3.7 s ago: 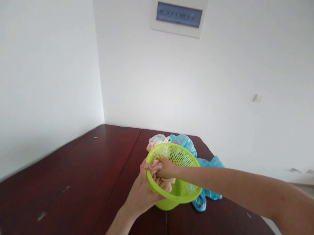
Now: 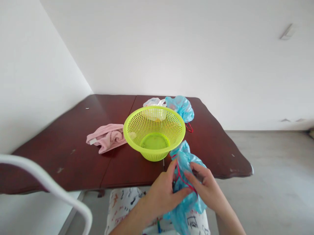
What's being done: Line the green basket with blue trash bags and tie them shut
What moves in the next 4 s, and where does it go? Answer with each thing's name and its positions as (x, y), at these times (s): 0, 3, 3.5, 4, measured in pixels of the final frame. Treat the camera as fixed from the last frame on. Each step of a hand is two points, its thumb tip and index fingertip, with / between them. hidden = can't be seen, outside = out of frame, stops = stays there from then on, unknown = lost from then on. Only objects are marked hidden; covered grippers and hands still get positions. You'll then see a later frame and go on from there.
blue trash bag with red drawstring: (185, 185) (142, 177) (167, 147) (152, 131)
left hand: (190, 190)/(182, 160) (133, 177)/(133, 181) (171, 145)/(162, 142) (143, 117)/(141, 109)

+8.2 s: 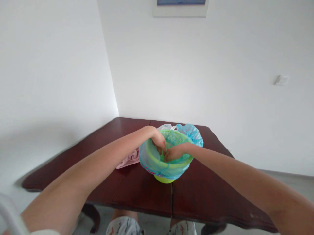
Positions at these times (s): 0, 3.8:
white plastic bag with orange print: (167, 127) (158, 149)
left hand: (171, 154)/(166, 155) (165, 150)/(165, 154)

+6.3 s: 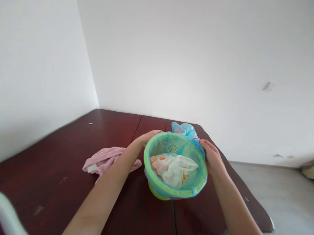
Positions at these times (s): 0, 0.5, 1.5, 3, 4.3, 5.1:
green plastic basket: (175, 166) (175, 171) (176, 178) (172, 165) stops
blue trash bag with red drawstring: (176, 170) (176, 175) (180, 181) (181, 164) (185, 149) (188, 141)
left hand: (167, 138)/(167, 139) (168, 138)/(168, 141) (170, 140)/(170, 141) (147, 138)/(147, 138) (143, 113)/(151, 128) (126, 127)/(124, 138)

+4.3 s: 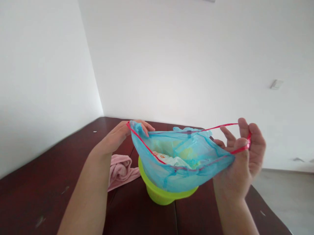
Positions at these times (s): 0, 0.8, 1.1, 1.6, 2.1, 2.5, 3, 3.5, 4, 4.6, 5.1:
blue trash bag with red drawstring: (179, 161) (180, 153) (180, 149) (183, 156) (177, 166) (176, 167) (178, 165) (177, 162) (174, 170) (177, 163) (176, 166)
left hand: (137, 122)/(147, 137) (114, 140)/(117, 149) (118, 118)/(124, 118) (174, 141)/(156, 106) (192, 158)/(187, 158) (191, 155)/(175, 168) (180, 139)/(181, 151) (175, 134)/(174, 155) (186, 154)/(172, 173) (178, 135)/(172, 150) (179, 137)/(180, 150)
right hand: (238, 136)/(250, 124) (232, 129)/(245, 116) (231, 131)/(244, 117) (231, 132)/(241, 115) (177, 168)/(171, 140) (187, 153)/(188, 137) (182, 149)/(185, 129) (197, 138)/(189, 142) (180, 147)/(179, 155) (194, 139)/(191, 147) (176, 148)/(180, 159)

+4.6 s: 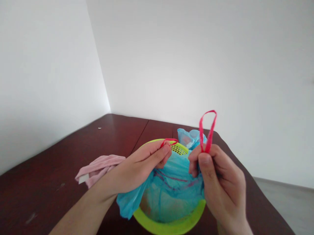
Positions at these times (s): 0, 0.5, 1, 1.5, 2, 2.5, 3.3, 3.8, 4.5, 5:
blue trash bag with red drawstring: (167, 187) (165, 191) (166, 191) (165, 187) (161, 177) (165, 190) (166, 201) (170, 194) (165, 199) (170, 180)
left hand: (173, 145)/(164, 164) (174, 148)/(176, 165) (179, 153)/(174, 166) (172, 148)/(188, 155) (159, 129)/(173, 132) (166, 171)/(185, 184) (163, 176)/(194, 193) (152, 154)/(172, 188) (152, 154)/(170, 184) (120, 132)/(132, 169)
right hand: (196, 153)/(191, 165) (170, 162)/(175, 178) (178, 157)/(174, 150) (216, 143)/(216, 142) (182, 188)/(179, 194) unknown

